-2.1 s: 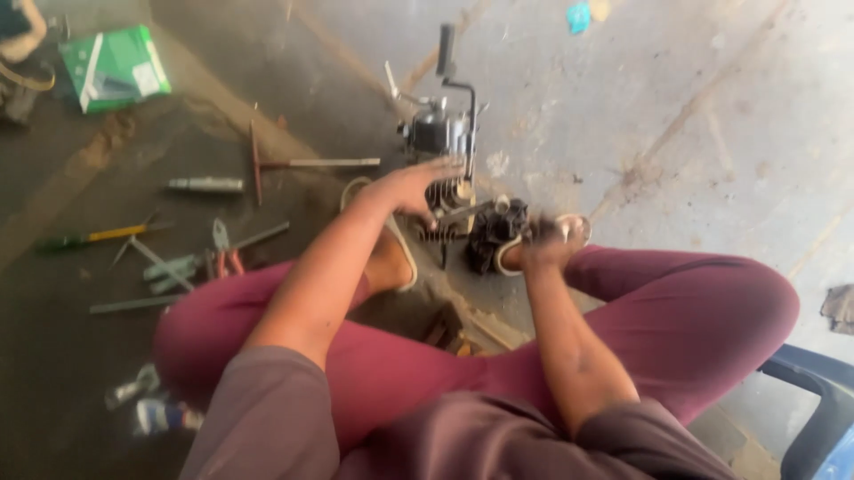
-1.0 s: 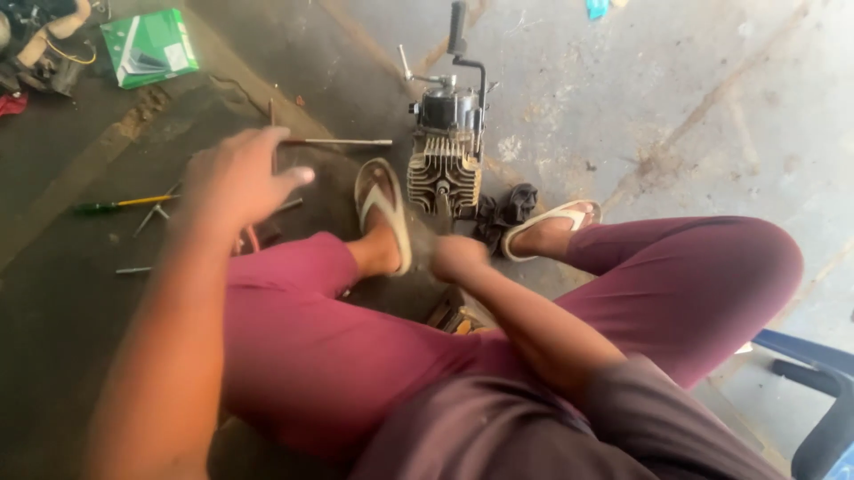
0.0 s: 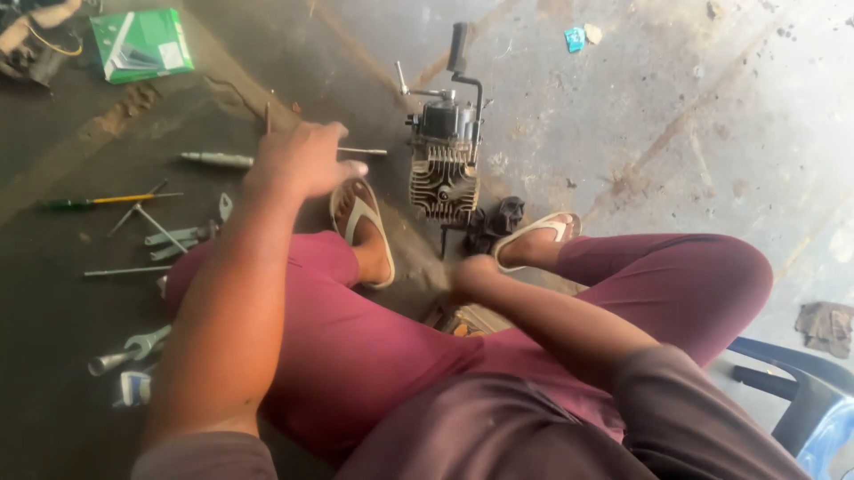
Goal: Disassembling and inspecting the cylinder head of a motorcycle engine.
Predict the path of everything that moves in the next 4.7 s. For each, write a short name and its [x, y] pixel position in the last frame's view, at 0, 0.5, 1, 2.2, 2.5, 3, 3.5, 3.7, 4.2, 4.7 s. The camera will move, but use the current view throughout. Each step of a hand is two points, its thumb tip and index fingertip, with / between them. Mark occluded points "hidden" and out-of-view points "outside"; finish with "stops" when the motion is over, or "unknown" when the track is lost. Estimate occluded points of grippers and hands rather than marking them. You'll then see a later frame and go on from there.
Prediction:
short silver ring spanner: [437, 222] [445, 214] [441, 173] hidden hidden [504, 179] [502, 220] [505, 218] [499, 217] [575, 158]
spark plug: [444, 195] [444, 195] hidden hidden hidden hidden hidden hidden hidden [518, 140]
left hand: [364, 173]/[341, 133] [366, 175]/[345, 134] [364, 177]/[343, 139] [429, 172]/[424, 162] [418, 183]/[420, 167] [432, 189]/[423, 180] [429, 182]/[420, 195] [439, 189]/[425, 189] [437, 194]/[433, 181] [523, 162]/[517, 151]
right hand: [451, 287]/[460, 279] [432, 241]/[424, 223] [423, 198]/[436, 179] [455, 181]/[458, 156] [439, 194]/[451, 192] [491, 216]/[503, 211] [516, 230]/[530, 233] [516, 228]/[529, 231] [507, 229]/[519, 226] [562, 179]/[551, 170]

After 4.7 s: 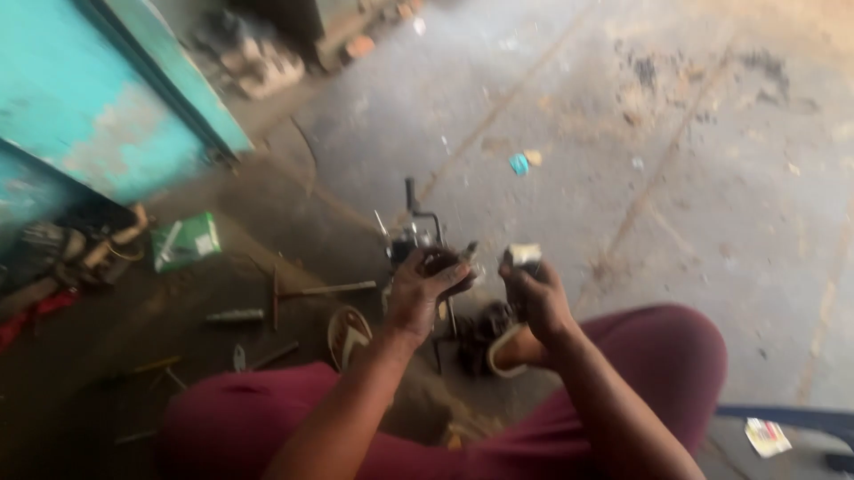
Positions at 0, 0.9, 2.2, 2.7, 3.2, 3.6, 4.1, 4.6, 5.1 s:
red T-handle socket wrench: [310, 292] [310, 292] [309, 280] [314, 297] [440, 326] [463, 354] [431, 361] [430, 351] [422, 358]
short silver ring spanner: [523, 260] [523, 212] [511, 294] stops
spark plug: [467, 255] [490, 222] hidden [454, 299] [454, 299] [454, 299] [454, 299] hidden hidden
black rag: [483, 336] [483, 336] [473, 376] [453, 376] [453, 376] [453, 376] hidden hidden hidden
left hand: [459, 271]/[457, 264] [463, 266]/[450, 238] [309, 288]/[300, 280] [326, 287]/[327, 276] [427, 291]/[428, 286] [450, 326]/[457, 328] [416, 346]/[436, 308] [423, 374]/[437, 292] [424, 390]/[433, 332]
right hand: [506, 279]/[501, 273] [496, 228]/[490, 219] [484, 372]/[485, 370] [503, 378]/[506, 363] [440, 412]/[447, 343] [471, 386]/[460, 363] [441, 367]/[420, 338] [428, 381]/[420, 357] [431, 384]/[437, 366]

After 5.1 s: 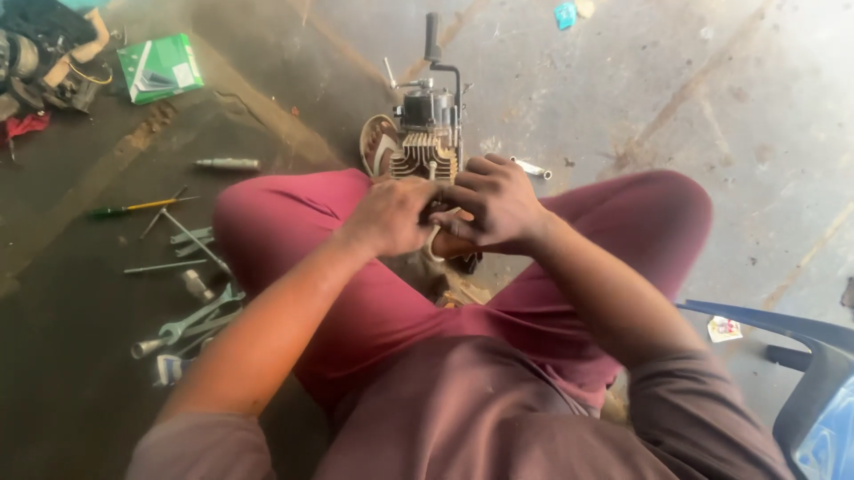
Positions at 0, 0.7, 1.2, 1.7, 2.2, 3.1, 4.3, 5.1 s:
red T-handle socket wrench: [434, 197] [438, 175] [435, 161] [421, 199] [437, 206] [432, 198] [422, 177] [409, 185]
left hand: [432, 228]/[448, 172] [443, 228]/[453, 213] [458, 239]/[463, 226] [445, 203]/[442, 198] [446, 205]/[442, 198] [447, 206]/[452, 194] [432, 201]/[431, 189] [440, 188]/[434, 181]
right hand: [441, 220]/[450, 204] [506, 147]/[502, 192] [344, 147]/[353, 178] [443, 258]/[437, 238] [449, 240]/[473, 239] [453, 239]/[467, 233] [410, 226]/[405, 206] [432, 318]/[432, 314]

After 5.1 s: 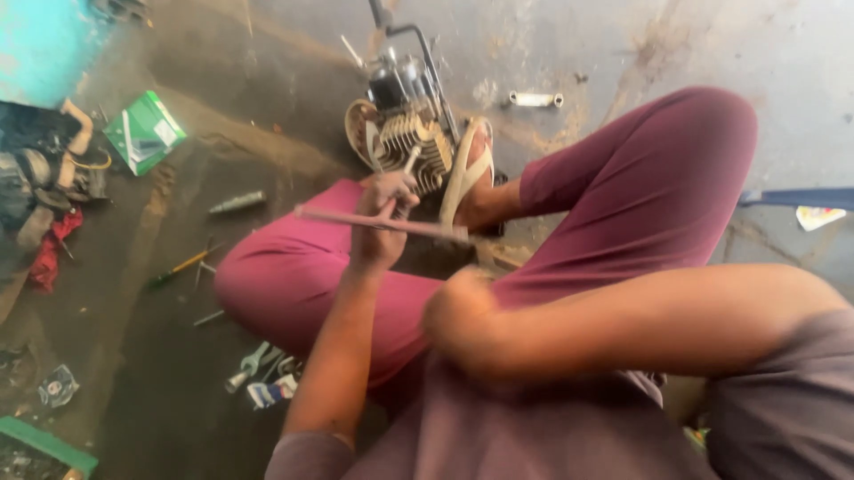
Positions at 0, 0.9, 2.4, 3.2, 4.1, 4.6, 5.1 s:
red T-handle socket wrench: [388, 209] [343, 185] [393, 208] [393, 185] [393, 178] [388, 188] [401, 185]
left hand: [421, 197]/[411, 194] [376, 172]/[372, 171] [398, 193]/[397, 184] [396, 165]/[407, 173] [399, 173]/[418, 155] [412, 180]/[419, 164] [426, 180]/[425, 169]
right hand: [465, 325]/[464, 320] [485, 222]/[485, 220] [388, 230]/[379, 212] [367, 223]/[370, 194] [370, 219]/[364, 195] [388, 211]/[384, 190] [382, 220]/[386, 191]

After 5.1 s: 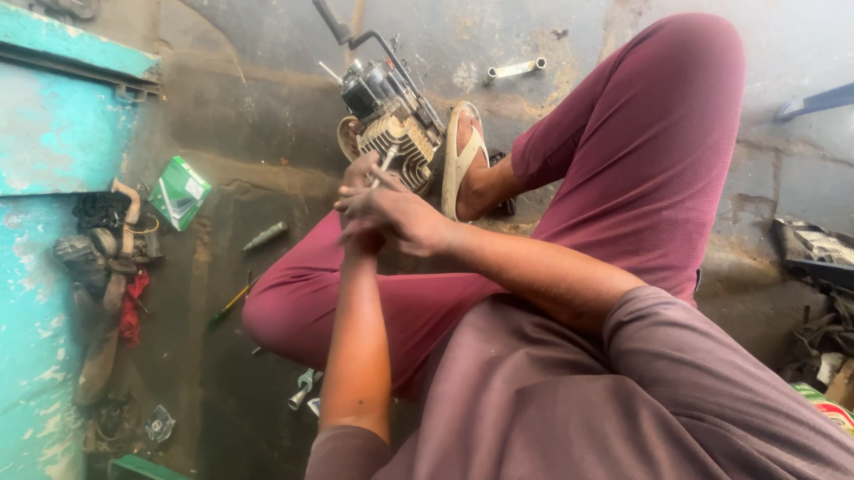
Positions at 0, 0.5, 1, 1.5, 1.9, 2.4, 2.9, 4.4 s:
red T-handle socket wrench: [370, 193] [313, 240] [327, 257] [317, 260] [322, 261] [326, 263] [327, 257] [297, 224]
long cylinder head bolt: hidden hidden hidden hidden [399, 171] [409, 179] [435, 166] [322, 169]
left hand: [396, 181]/[394, 171] [349, 211]/[344, 196] [345, 224]/[342, 216] [333, 228]/[330, 221] [335, 227]/[334, 217] [334, 231]/[335, 221] [341, 232]/[343, 223] [328, 196]/[320, 186]
right hand: [356, 232]/[351, 204] [421, 143]/[418, 135] [402, 152]/[398, 148] [396, 168]/[391, 160] [394, 183]/[390, 160] [411, 201]/[402, 183] [431, 165]/[436, 160] [372, 199]/[355, 163]

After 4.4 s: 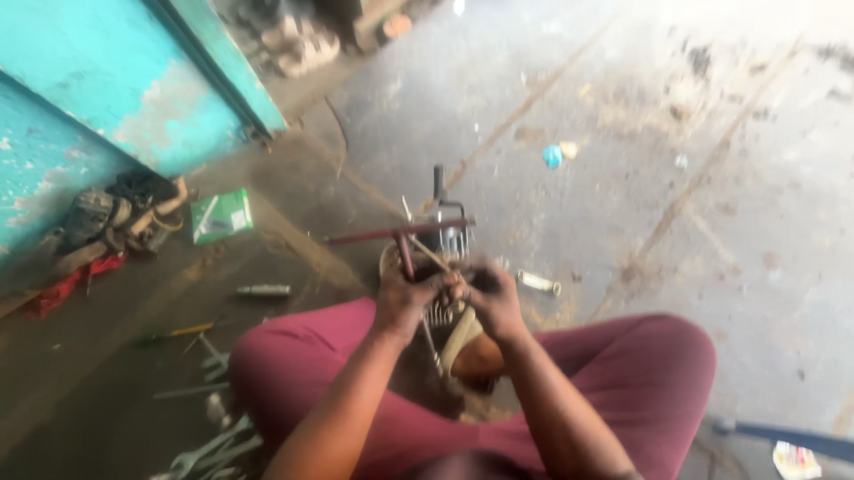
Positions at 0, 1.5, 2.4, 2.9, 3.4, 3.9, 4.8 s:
red T-handle socket wrench: [411, 277] [378, 304] [429, 329] [438, 355] [438, 353] [432, 362] [436, 344]
long cylinder head bolt: [432, 257] [524, 290] stops
left hand: [448, 275]/[444, 267] [389, 302]/[389, 299] [435, 321]/[441, 317] [429, 378]/[456, 357] [436, 397]/[445, 379] [444, 370]/[440, 363] [454, 345]/[457, 339]
right hand: [458, 297]/[459, 268] [545, 301]/[553, 288] [570, 299]/[568, 287] [477, 301]/[462, 302] [446, 313]/[445, 330] [335, 394]/[358, 387] [431, 370]/[433, 354]

